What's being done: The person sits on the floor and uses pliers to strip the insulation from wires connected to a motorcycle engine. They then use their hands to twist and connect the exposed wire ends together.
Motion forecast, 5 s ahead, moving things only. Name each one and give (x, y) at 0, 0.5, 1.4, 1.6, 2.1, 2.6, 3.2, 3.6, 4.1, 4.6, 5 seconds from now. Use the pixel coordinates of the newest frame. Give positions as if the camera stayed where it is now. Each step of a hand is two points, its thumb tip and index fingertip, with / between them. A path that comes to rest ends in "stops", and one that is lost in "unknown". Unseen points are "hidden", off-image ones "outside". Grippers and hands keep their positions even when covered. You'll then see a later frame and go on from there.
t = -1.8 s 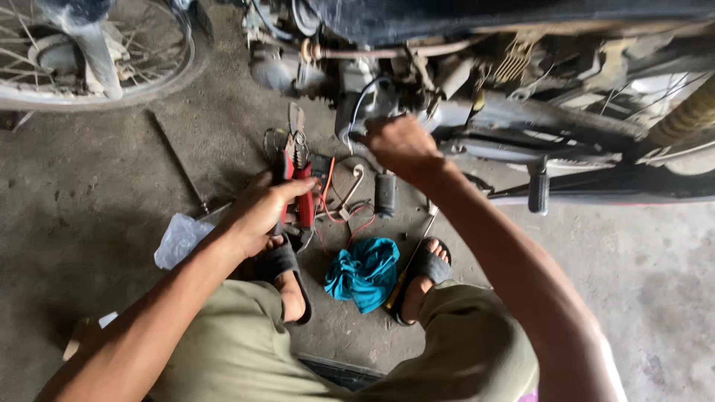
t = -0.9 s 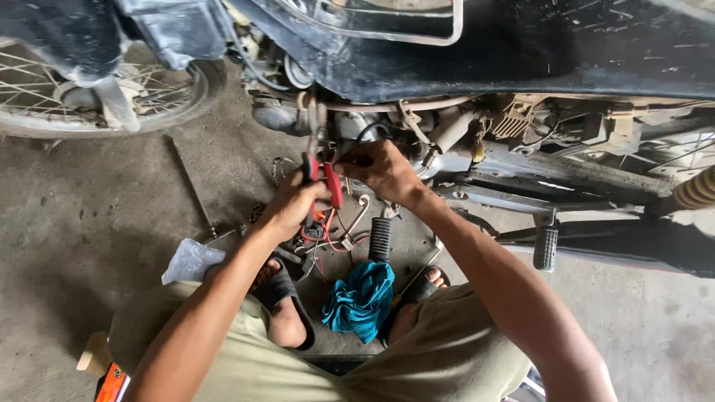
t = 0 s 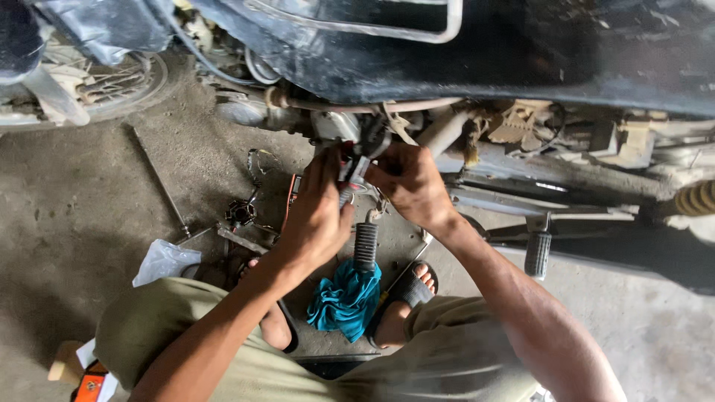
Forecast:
red-handled wire stripper pliers: (357, 162) (361, 167) (359, 158) (352, 156) (346, 164) (341, 172) (310, 167) (287, 162) (288, 148) (310, 168) (324, 167)
black-sleeved bundle of colored wires: (380, 165) (371, 178) (357, 173) (356, 172) (371, 172) (368, 174) (349, 162) (325, 156) (320, 164) (337, 165) (345, 166)
left hand: (341, 207)/(338, 151) (333, 199)/(339, 141) (343, 193)/(342, 168) (343, 195)/(339, 184) (344, 197)/(341, 198) (333, 195)/(332, 195) (338, 192)/(322, 179) (319, 192)/(305, 181) (301, 172)/(281, 145) (328, 204)/(330, 204) (334, 208)/(331, 208)
right hand: (360, 177)/(368, 184) (355, 171)/(369, 188) (345, 170)/(351, 175) (353, 169)/(360, 180) (364, 172)/(366, 181) (369, 181)/(369, 189) (364, 167)/(362, 160) (333, 172)/(341, 150) (311, 184)/(304, 178) (332, 172)/(333, 172) (339, 173)/(344, 173)

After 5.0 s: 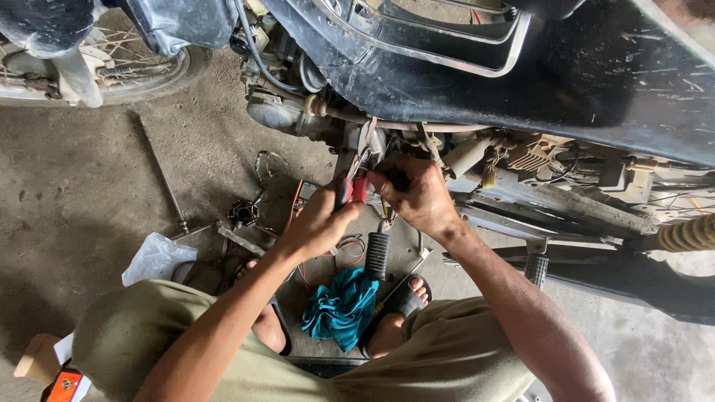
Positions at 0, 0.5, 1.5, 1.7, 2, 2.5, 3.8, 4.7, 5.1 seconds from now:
red-handled wire stripper pliers: (355, 175) (372, 172) (367, 175) (369, 180) (365, 184) (349, 165) (324, 142) (328, 158) (356, 174)
black-sleeved bundle of colored wires: (378, 176) (380, 190) (386, 185) (390, 188) (391, 190) (392, 174) (370, 169) (377, 187) (386, 171)
left hand: (361, 216)/(358, 216) (360, 210)/(349, 164) (377, 206)/(368, 205) (380, 206)/(368, 207) (370, 214)/(373, 209) (378, 195)/(372, 195) (350, 162)/(339, 143) (339, 198)/(337, 194) (360, 214)/(361, 211)
right hand: (372, 183)/(375, 183) (371, 185)/(388, 197) (378, 175)/(396, 200) (386, 181)/(402, 204) (391, 190)/(399, 208) (395, 188)/(390, 190) (369, 181)/(374, 172) (388, 203)/(384, 205) (371, 179)/(393, 180)

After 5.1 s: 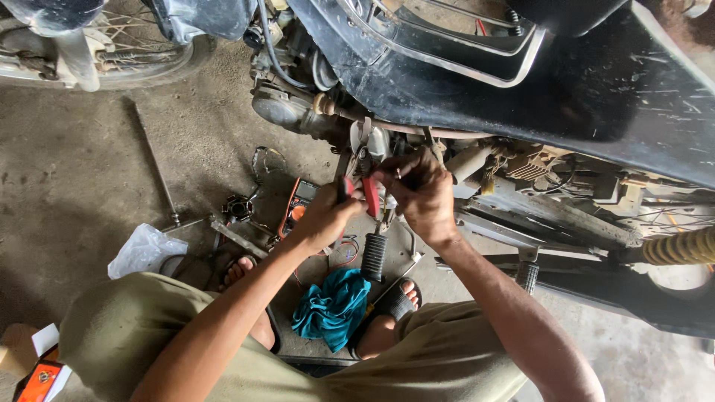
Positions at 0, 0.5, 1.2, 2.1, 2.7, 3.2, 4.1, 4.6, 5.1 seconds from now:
red-handled wire stripper pliers: (359, 173) (366, 171) (381, 167) (380, 177) (361, 170) (358, 184) (327, 141) (345, 150) (365, 174)
black-sleeved bundle of colored wires: (391, 171) (393, 171) (397, 172) (406, 179) (408, 181) (393, 178) (370, 173) (372, 172) (382, 178)
left hand: (361, 213)/(362, 210) (369, 216)/(364, 219) (378, 194)/(361, 152) (387, 207)/(379, 211) (373, 192)/(382, 188) (389, 203)/(386, 200) (349, 162)/(338, 139) (361, 190)/(353, 188) (366, 216)/(362, 216)
right hand: (376, 178)/(398, 181) (384, 169)/(406, 176) (382, 169)/(400, 179) (386, 184)/(388, 193) (407, 185)/(403, 193) (387, 175)/(385, 168) (373, 180)/(362, 179) (372, 188)/(371, 179) (377, 185)/(379, 176)

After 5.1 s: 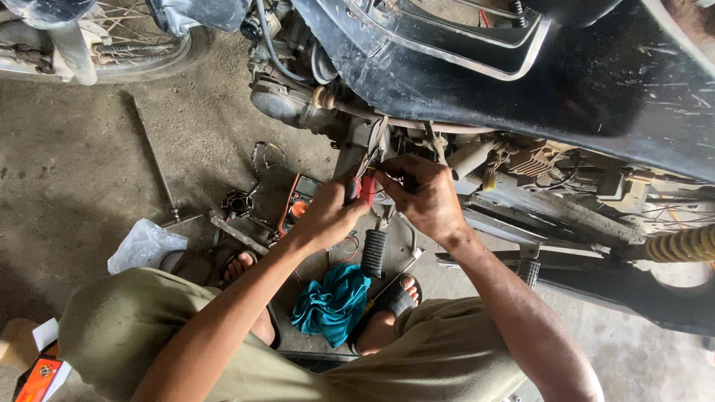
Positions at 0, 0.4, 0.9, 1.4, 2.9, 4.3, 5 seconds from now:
red-handled wire stripper pliers: (364, 170) (374, 169) (376, 176) (377, 175) (317, 308) (329, 293) (329, 293)
black-sleeved bundle of colored wires: (382, 174) (390, 179) (391, 183) (388, 181) (410, 185) (395, 186) (410, 168)
left hand: (365, 212)/(362, 212) (366, 206)/(361, 159) (369, 203)/(360, 150) (370, 201)/(361, 183) (320, 331)/(309, 315) (382, 193)/(383, 194) (409, 201)/(419, 196)
right hand: (376, 181)/(379, 172) (378, 183)/(380, 173) (387, 181)/(387, 185) (381, 185)/(383, 187) (407, 203)/(405, 192) (398, 264)/(404, 256) (452, 201)/(452, 197)

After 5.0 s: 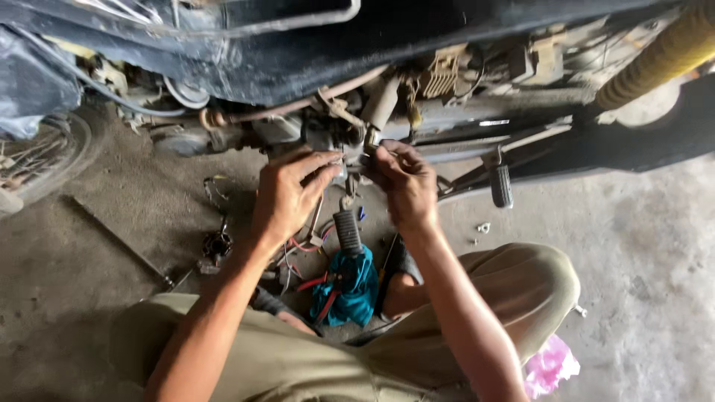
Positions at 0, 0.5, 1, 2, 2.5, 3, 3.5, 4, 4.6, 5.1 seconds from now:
black-sleeved bundle of colored wires: (318, 145) (304, 145) (310, 144) (306, 146) (300, 146) (298, 148) (296, 148) (302, 152) (313, 162) (344, 153)
small blue wire connector: (366, 157) (342, 160) (346, 161) (340, 163) (324, 167) (325, 172) (325, 176) (325, 183) hidden hidden
left hand: (334, 177)/(341, 167) (327, 179)/(342, 167) (331, 179)/(351, 166) (326, 181)/(342, 171) (316, 181)/(320, 155) (317, 190)/(322, 171) (311, 186)/(324, 177) (315, 205)/(327, 189) (339, 191)/(353, 183) (373, 179)/(386, 169)
right hand: (379, 155)/(380, 150) (353, 152)/(344, 150) (358, 153)/(350, 151) (361, 156)/(356, 150) (341, 162)/(349, 148) (325, 176)/(332, 159) (331, 186)/(332, 168) (331, 198)/(330, 194) (369, 172)/(364, 174) (382, 182)/(387, 179)

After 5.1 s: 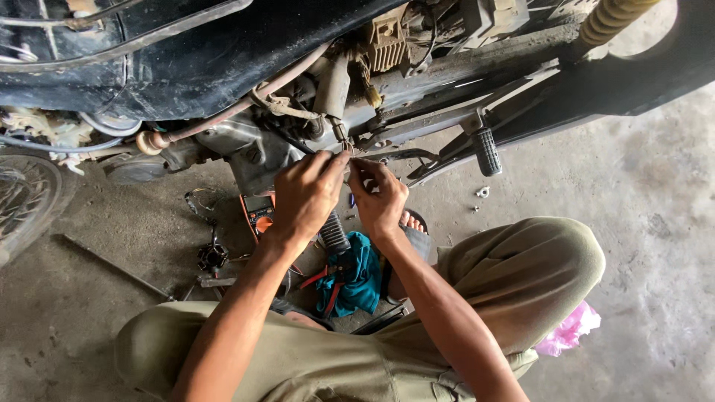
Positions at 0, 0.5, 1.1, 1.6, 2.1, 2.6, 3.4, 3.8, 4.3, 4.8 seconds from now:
black-sleeved bundle of colored wires: (304, 148) (307, 147) (305, 148) (302, 151) (301, 151) (298, 152) (298, 156) (297, 157) (294, 157) (288, 155)
left hand: (341, 171)/(352, 158) (341, 178)/(353, 162) (338, 182)/(351, 163) (338, 179)/(354, 164) (335, 181)/(356, 164) (330, 185)/(350, 166) (333, 178)/(346, 164) (331, 181)/(347, 168) (327, 184)/(343, 165) (328, 182)/(332, 170)
right hand: (353, 171)/(356, 167) (353, 173)/(357, 173) (358, 165)/(366, 163) (359, 177)/(361, 164) (360, 180)/(363, 162) (366, 167)/(349, 173) (359, 176)/(356, 166) (356, 178)/(359, 167) (354, 167)/(349, 180) (346, 176)/(352, 176)

